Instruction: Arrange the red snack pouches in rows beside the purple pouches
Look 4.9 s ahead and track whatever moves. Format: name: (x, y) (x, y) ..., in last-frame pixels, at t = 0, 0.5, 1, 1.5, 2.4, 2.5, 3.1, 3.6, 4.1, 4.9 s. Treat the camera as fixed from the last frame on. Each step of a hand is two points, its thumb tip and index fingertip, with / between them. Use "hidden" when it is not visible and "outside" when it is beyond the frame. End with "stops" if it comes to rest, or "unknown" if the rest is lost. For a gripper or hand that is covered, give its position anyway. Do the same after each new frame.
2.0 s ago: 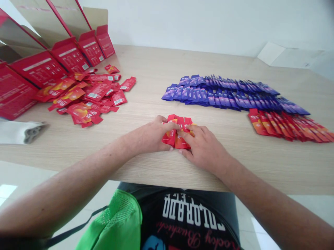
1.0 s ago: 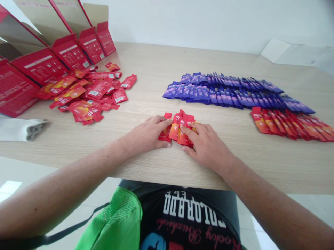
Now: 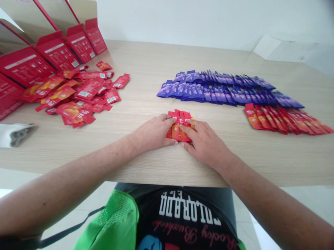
bunch of red snack pouches: (180, 126) (220, 120) (238, 119) (239, 119) (240, 117) (240, 117) (241, 114) (243, 111) stops
left hand: (176, 142)/(176, 123) (218, 133)/(215, 120) (234, 132)/(230, 119) (233, 132)/(229, 115) (250, 137)/(250, 121) (251, 136)/(250, 120) (252, 129)/(248, 116) (254, 127)/(250, 115) stops
right hand: (183, 142)/(181, 126) (222, 133)/(222, 120) (244, 130)/(244, 116) (262, 126)/(260, 122) (256, 125)/(257, 124) (257, 124)/(256, 124) (264, 122)/(258, 119) (285, 118)/(277, 111) (280, 109)/(270, 100) (251, 103)/(244, 97)

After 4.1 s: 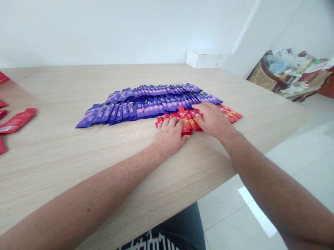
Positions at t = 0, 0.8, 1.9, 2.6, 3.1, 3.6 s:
bunch of red snack pouches: (175, 119) (173, 120) (171, 127) stops
left hand: (188, 136)/(184, 122) (187, 136)/(182, 122) (170, 141)/(167, 124) (175, 139)/(168, 122) (175, 139)/(168, 122) (171, 142)/(167, 124)
right hand: (198, 114)/(190, 106) (182, 111)/(177, 106) (196, 135)/(188, 132) (190, 137)/(181, 130) (188, 137)/(180, 133) (186, 146)/(177, 139)

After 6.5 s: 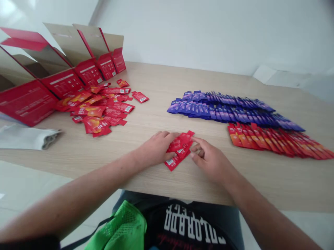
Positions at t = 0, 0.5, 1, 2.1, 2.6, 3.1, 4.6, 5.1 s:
red snack pouch: (175, 140) (167, 127) (157, 139) hidden (161, 130) (161, 130) (182, 149) (183, 152)
red snack pouch: (184, 138) (179, 134) (185, 128) (180, 146) (182, 142) (191, 150) (189, 151) (191, 155)
red snack pouch: (177, 157) (177, 156) (177, 156) (207, 153) (208, 159) (205, 156) (201, 154) (202, 158)
left hand: (173, 153)/(179, 136) (163, 133)/(166, 131) (156, 134)/(156, 121) (169, 136)/(175, 130) (178, 146)/(179, 139) (186, 163)/(191, 153) (183, 165)/(183, 149) (124, 135)/(122, 126)
right hand: (192, 154)/(190, 139) (193, 137)/(183, 129) (193, 127)/(190, 126) (206, 165)/(201, 151) (212, 176)/(204, 160) (206, 175)/(201, 149) (204, 172)/(198, 152) unknown

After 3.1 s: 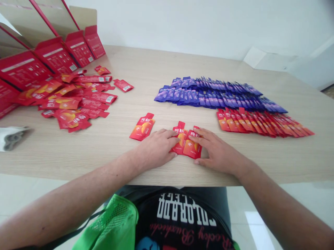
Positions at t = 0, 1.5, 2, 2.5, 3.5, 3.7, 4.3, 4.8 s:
red snack pouch: (142, 128) (169, 139) stops
red snack pouch: hidden hidden hidden (94, 117) (107, 120) (130, 120) (158, 132) (154, 142)
red snack pouch: (70, 119) (70, 119) hidden hidden (97, 140) (110, 141) (122, 134) (126, 126)
red snack pouch: hidden hidden hidden hidden hidden hidden (105, 150) (108, 139)
left hand: (174, 152)/(179, 142) (170, 155)/(170, 139) (104, 128)/(102, 118) (93, 122)/(81, 106) (115, 154)/(108, 123) (125, 156)/(121, 124) (132, 148)/(130, 124) (143, 155)/(149, 136)

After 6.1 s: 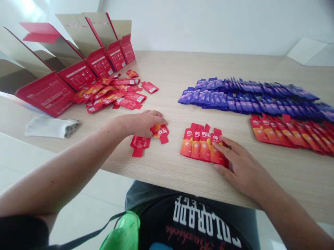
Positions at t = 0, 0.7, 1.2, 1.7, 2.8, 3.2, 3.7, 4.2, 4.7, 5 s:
red snack pouch: (197, 142) (197, 142) (197, 142) (197, 142) (197, 142) (197, 141) (218, 127) (227, 123) (231, 122) (234, 123)
red snack pouch: (206, 144) (206, 144) (206, 144) (206, 144) (206, 144) (207, 143) (226, 128) (236, 124) (239, 124) (242, 123)
red snack pouch: (218, 149) (217, 147) (217, 148) (217, 148) (217, 148) (220, 146) (239, 127) (248, 125) (249, 125) (251, 124)
red snack pouch: (188, 142) (188, 142) (188, 142) (188, 142) (188, 142) (189, 141) (212, 126) (221, 122) (225, 122) (229, 122)
red snack pouch: (160, 131) (176, 136) (178, 141) (178, 141) (178, 141) (182, 138) (206, 124) (215, 120) (219, 118) (223, 117)
red snack pouch: (140, 142) (140, 142) (140, 142) (151, 139) (173, 147) (179, 140) (204, 122) (214, 116) (219, 113) (221, 113)
left hand: (150, 132)/(166, 125) (177, 136)/(176, 119) (161, 130)/(169, 118) (142, 139)/(155, 135) (169, 137)/(163, 144) (177, 154)/(185, 141) (205, 137)/(211, 126) (214, 134)/(218, 122) (224, 134)/(223, 118) (228, 134)/(228, 118)
right hand: (215, 163)/(213, 143) (215, 162)/(214, 144) (215, 162)/(214, 144) (215, 162)/(214, 144) (216, 163)/(214, 145) (218, 163)/(213, 147) (236, 138)/(230, 128) (248, 135)/(246, 123) stops

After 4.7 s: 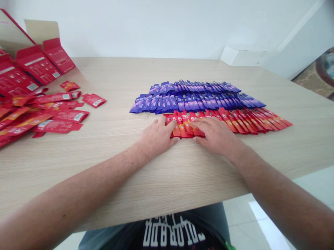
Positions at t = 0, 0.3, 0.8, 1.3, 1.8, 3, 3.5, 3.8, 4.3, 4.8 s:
red snack pouch: (182, 126) (185, 125) (187, 121) (189, 118) (191, 117) (187, 128) stops
red snack pouch: (188, 126) (191, 125) (192, 119) (195, 116) (196, 116) (193, 127) stops
red snack pouch: (196, 125) (197, 124) (198, 116) (202, 116) (204, 115) (199, 126) stops
red snack pouch: (176, 126) (179, 126) (182, 124) (184, 121) (185, 121) (182, 128) stops
red snack pouch: (171, 124) (174, 123) (177, 120) (178, 119) (181, 119) (177, 129) stops
red snack pouch: (166, 121) (169, 120) (172, 119) (174, 118) (176, 118) (171, 130) stops
red snack pouch: (94, 100) (94, 100) (94, 100) (94, 100) (94, 100) (94, 100) (94, 100) (94, 100) (88, 107) (127, 144)
small bunch of red snack pouches: (64, 122) (64, 122) (64, 122) (64, 122) (64, 122) (64, 122) (71, 122) (80, 123) (80, 151) (90, 166)
red snack pouch: hidden hidden hidden hidden hidden hidden hidden hidden outside (36, 157)
left hand: (178, 139)/(175, 123) (181, 138)/(178, 123) (185, 137)/(183, 123) (185, 137)/(185, 121) (187, 137)/(187, 121) (153, 151)/(157, 134) (72, 122)/(69, 115) (84, 118)/(82, 114) (87, 157)/(92, 141) (102, 184)/(107, 153)
right hand: (194, 137)/(192, 124) (195, 137)/(193, 123) (193, 140)/(187, 124) (193, 141)/(189, 125) (194, 140)/(190, 124) (212, 148)/(209, 146) (186, 164)/(183, 156) (108, 132)/(99, 126) (88, 115)/(88, 111) (131, 161)/(124, 150)

